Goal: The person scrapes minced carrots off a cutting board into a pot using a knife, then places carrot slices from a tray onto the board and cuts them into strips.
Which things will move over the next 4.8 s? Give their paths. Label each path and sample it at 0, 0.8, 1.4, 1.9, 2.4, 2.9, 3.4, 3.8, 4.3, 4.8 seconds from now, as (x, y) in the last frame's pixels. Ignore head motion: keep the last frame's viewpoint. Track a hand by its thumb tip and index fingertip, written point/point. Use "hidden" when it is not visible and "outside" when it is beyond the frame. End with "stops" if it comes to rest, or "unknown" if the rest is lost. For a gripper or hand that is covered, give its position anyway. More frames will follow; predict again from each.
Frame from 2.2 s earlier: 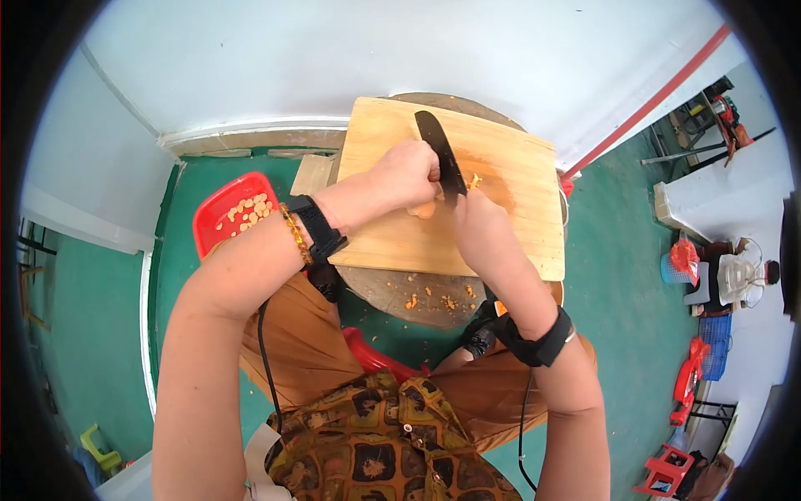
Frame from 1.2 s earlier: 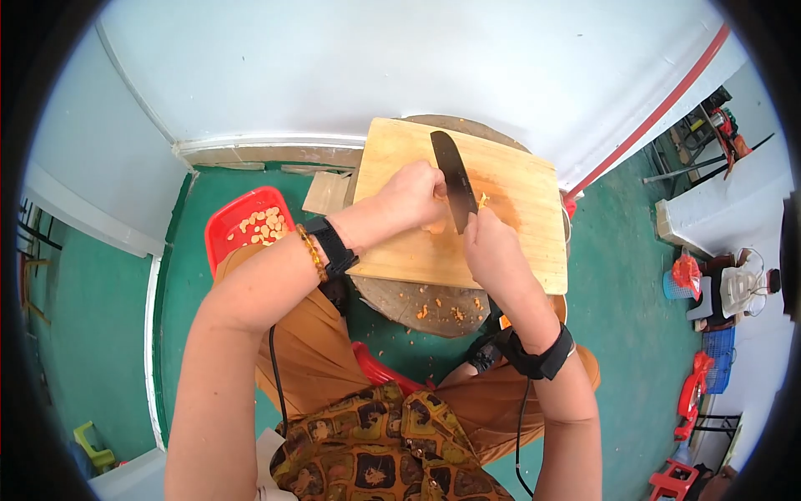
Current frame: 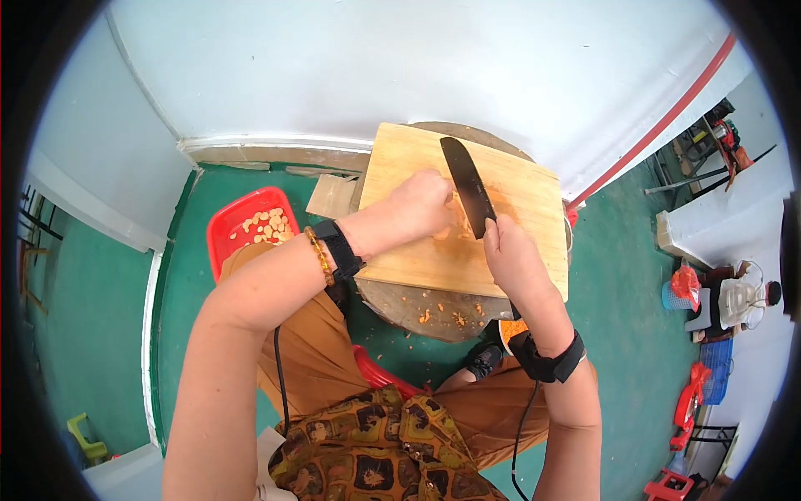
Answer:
black kitchen knife: (477, 204) (480, 196) (458, 191) (482, 192) (467, 200) (466, 206) (456, 189) (478, 195) (475, 218) (494, 215)
left hand: (445, 216)/(442, 204) (449, 226)/(443, 201) (447, 236)/(440, 201) (445, 236)/(436, 201) (447, 223)/(436, 200) (451, 220)/(440, 208) (449, 221)/(438, 209) (449, 220)/(437, 200) (450, 234)/(447, 201) (439, 203)/(437, 188)
right hand: (488, 223)/(494, 236) (490, 215)/(494, 231) (468, 212)/(474, 220) (493, 207)/(492, 228) (484, 220)/(481, 229) (482, 224)/(483, 236) (463, 208)/(470, 223) (487, 209)/(490, 227) (490, 235)/(495, 252) (507, 235)/(510, 253)

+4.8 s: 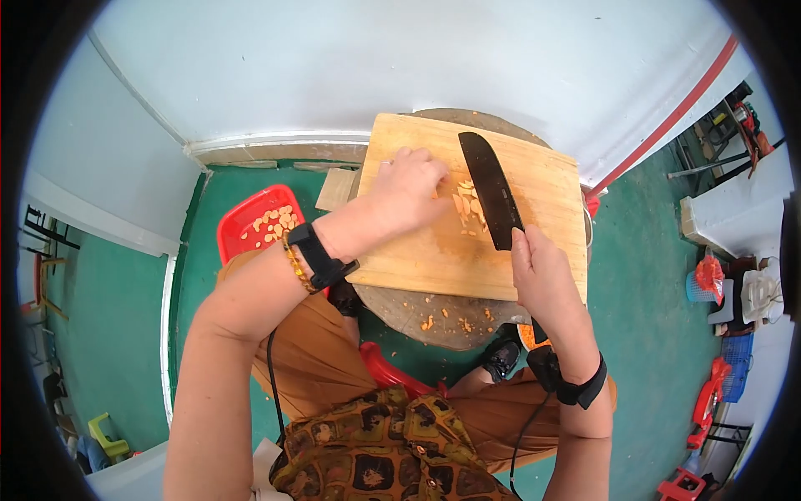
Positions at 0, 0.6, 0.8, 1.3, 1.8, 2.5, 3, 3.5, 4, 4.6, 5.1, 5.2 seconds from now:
black kitchen knife: (501, 212) (488, 229) (484, 226) (488, 213) (479, 224) (487, 214) (541, 216) (512, 233) (489, 242) (472, 215) (478, 224) (477, 227)
left hand: (441, 200)/(439, 183) (445, 199)/(444, 199) (444, 198)/(445, 199) (445, 197)/(443, 196) (441, 197)/(438, 197) (450, 207)/(446, 203) (479, 194)/(476, 188) (459, 213)/(457, 207) (444, 221)/(447, 220) stops
right hand: (515, 235)/(519, 255) (505, 253)/(512, 270) (497, 247)/(507, 262) (503, 234)/(507, 251) (494, 243)/(500, 260) (499, 221)/(495, 242) (558, 231)/(553, 256) (531, 251)/(531, 270) (508, 264)/(512, 283) (482, 235)/(489, 251) (496, 248)/(499, 266) (492, 252)/(497, 269)

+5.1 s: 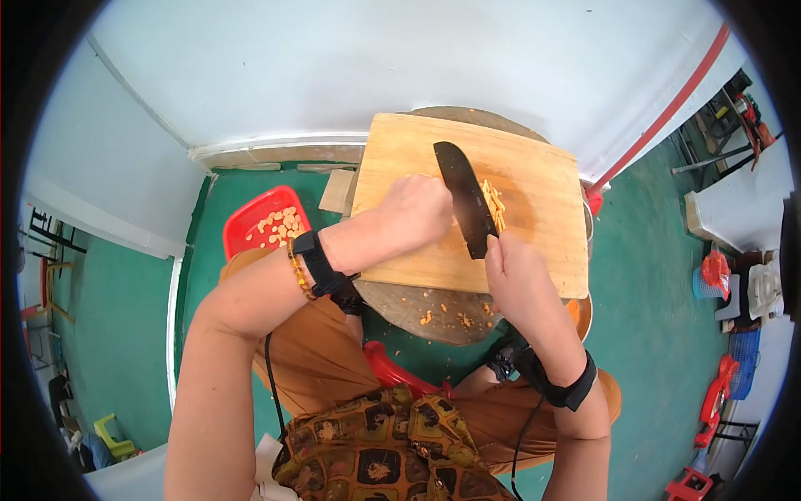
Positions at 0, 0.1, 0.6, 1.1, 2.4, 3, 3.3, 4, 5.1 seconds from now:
black kitchen knife: (473, 218) (473, 221) (466, 220) (488, 194) (472, 220) (457, 211) (463, 208) (503, 201) (545, 188)
left hand: (440, 217)/(440, 213) (440, 218)/(441, 214) (436, 218)/(435, 216) (447, 211)/(443, 209) (434, 204)/(428, 200) (436, 216)/(431, 213) (436, 217)/(431, 214) (448, 166)/(439, 138) (465, 196)/(464, 183)
right hand: (491, 241)/(496, 260) (488, 245)/(494, 263) (480, 243)/(488, 257) (502, 211)/(505, 232) (491, 241)/(497, 259) (469, 234)/(479, 249) (478, 224)/(481, 243) (524, 224)/(536, 235) (556, 214)/(547, 232)

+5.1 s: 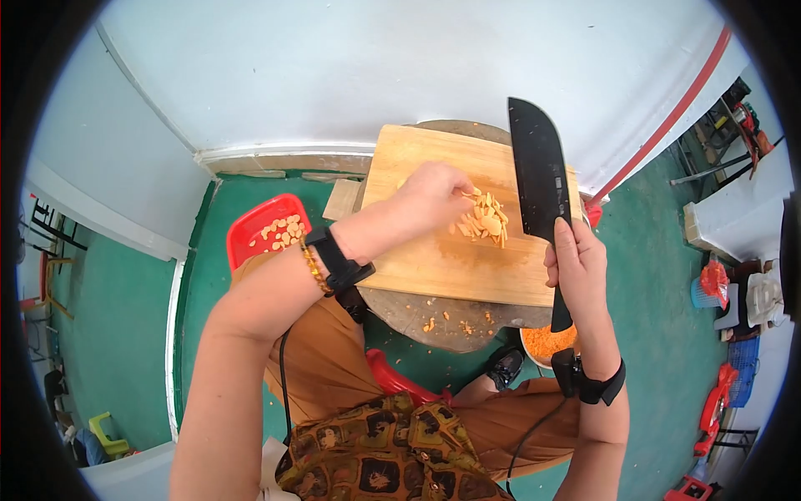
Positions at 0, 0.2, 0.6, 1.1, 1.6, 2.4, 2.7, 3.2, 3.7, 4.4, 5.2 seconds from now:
black kitchen knife: (546, 200) (546, 202) (535, 204) (477, 248) (483, 266) (511, 248) (510, 249) (516, 243) (515, 244) (497, 252) (480, 224)
round carrot slice: hidden (434, 192) (433, 183) (431, 172) (440, 151) (467, 187) (467, 189) (465, 192) (464, 199) hidden hidden
left hand: (469, 207)/(468, 195) (491, 231)/(498, 217) (473, 206)/(474, 200) (430, 181)/(430, 168) (441, 160)/(437, 149) (461, 188)/(471, 169) (453, 192)/(471, 173) (457, 195)/(465, 185) (462, 198)/(466, 186) (456, 226)/(454, 206) (449, 214)/(456, 214)
right hand: (556, 225)/(547, 242) (560, 222)/(549, 238) (548, 223)/(539, 238) (496, 266)/(493, 270) (504, 285)/(506, 295) (530, 264)/(525, 274) (527, 266)/(524, 275) (534, 260)/(534, 276) (534, 259)/(531, 271) (513, 272)/(516, 281) (487, 251)/(497, 257)

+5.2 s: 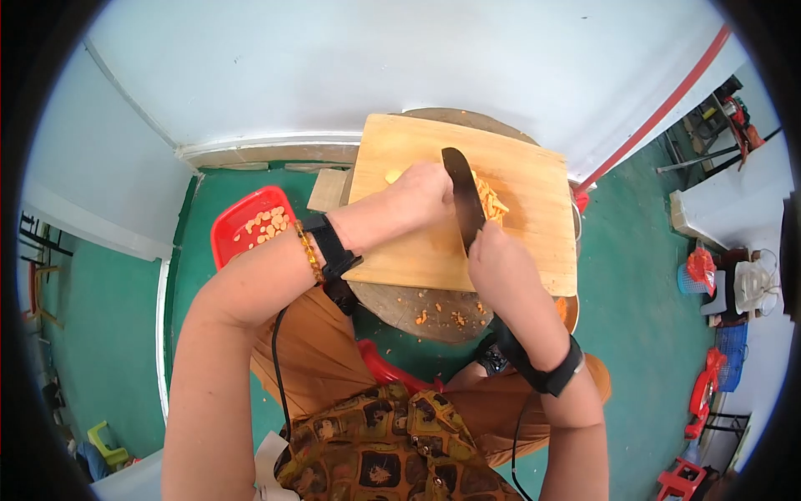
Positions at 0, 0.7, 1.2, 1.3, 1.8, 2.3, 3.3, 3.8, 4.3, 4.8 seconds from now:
black kitchen knife: (471, 215) (467, 227) (468, 224) (464, 212) (464, 220) (454, 200) (454, 214) (464, 216) (460, 216) (452, 197)
left hand: (439, 205)/(446, 204) (430, 208)/(437, 208) (433, 215)/(438, 214) (432, 218)/(436, 217) (442, 218)/(439, 213) (441, 217)/(439, 213) (435, 215)/(439, 210) stops
right hand: (479, 242)/(488, 248) (477, 254)/(487, 259) (474, 242)/(481, 249) (471, 234)/(479, 241) (475, 236)/(484, 249) (465, 224)/(474, 233) (465, 235)/(477, 248) (474, 233)/(485, 246) (469, 233)/(478, 245) (461, 225)/(470, 234)

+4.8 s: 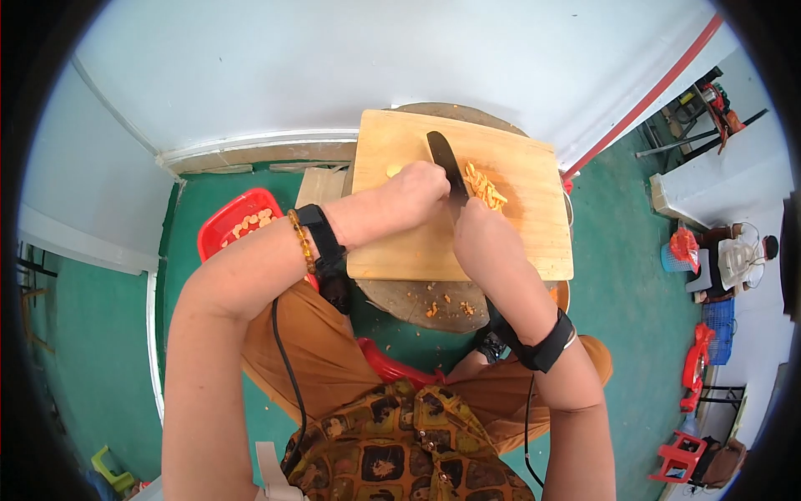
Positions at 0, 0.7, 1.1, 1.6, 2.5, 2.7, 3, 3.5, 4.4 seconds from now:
black kitchen knife: (457, 190) (480, 212) (469, 203) (462, 189) (449, 189) (444, 177) (457, 181) (459, 182) (454, 197)
round carrot slice: hidden (418, 203) (431, 205) (447, 208) hidden hidden hidden hidden hidden
round carrot slice: hidden hidden hidden hidden hidden hidden hidden (408, 177) (422, 198)
left hand: (435, 201)/(439, 200) (411, 203)/(413, 189) (433, 210)/(426, 203) (432, 209)/(425, 204) (430, 211)/(427, 207) (433, 210)/(430, 204) (423, 196)/(419, 190) (406, 184)/(403, 165) (421, 213)/(417, 192)
right hand: (467, 217)/(475, 226) (487, 231)/(494, 241) (478, 223)/(486, 235) (471, 205)/(480, 213) (460, 215)/(467, 221) (458, 208)/(464, 213) (468, 201)/(475, 213) (468, 197)/(476, 211) (464, 213)/(473, 226)

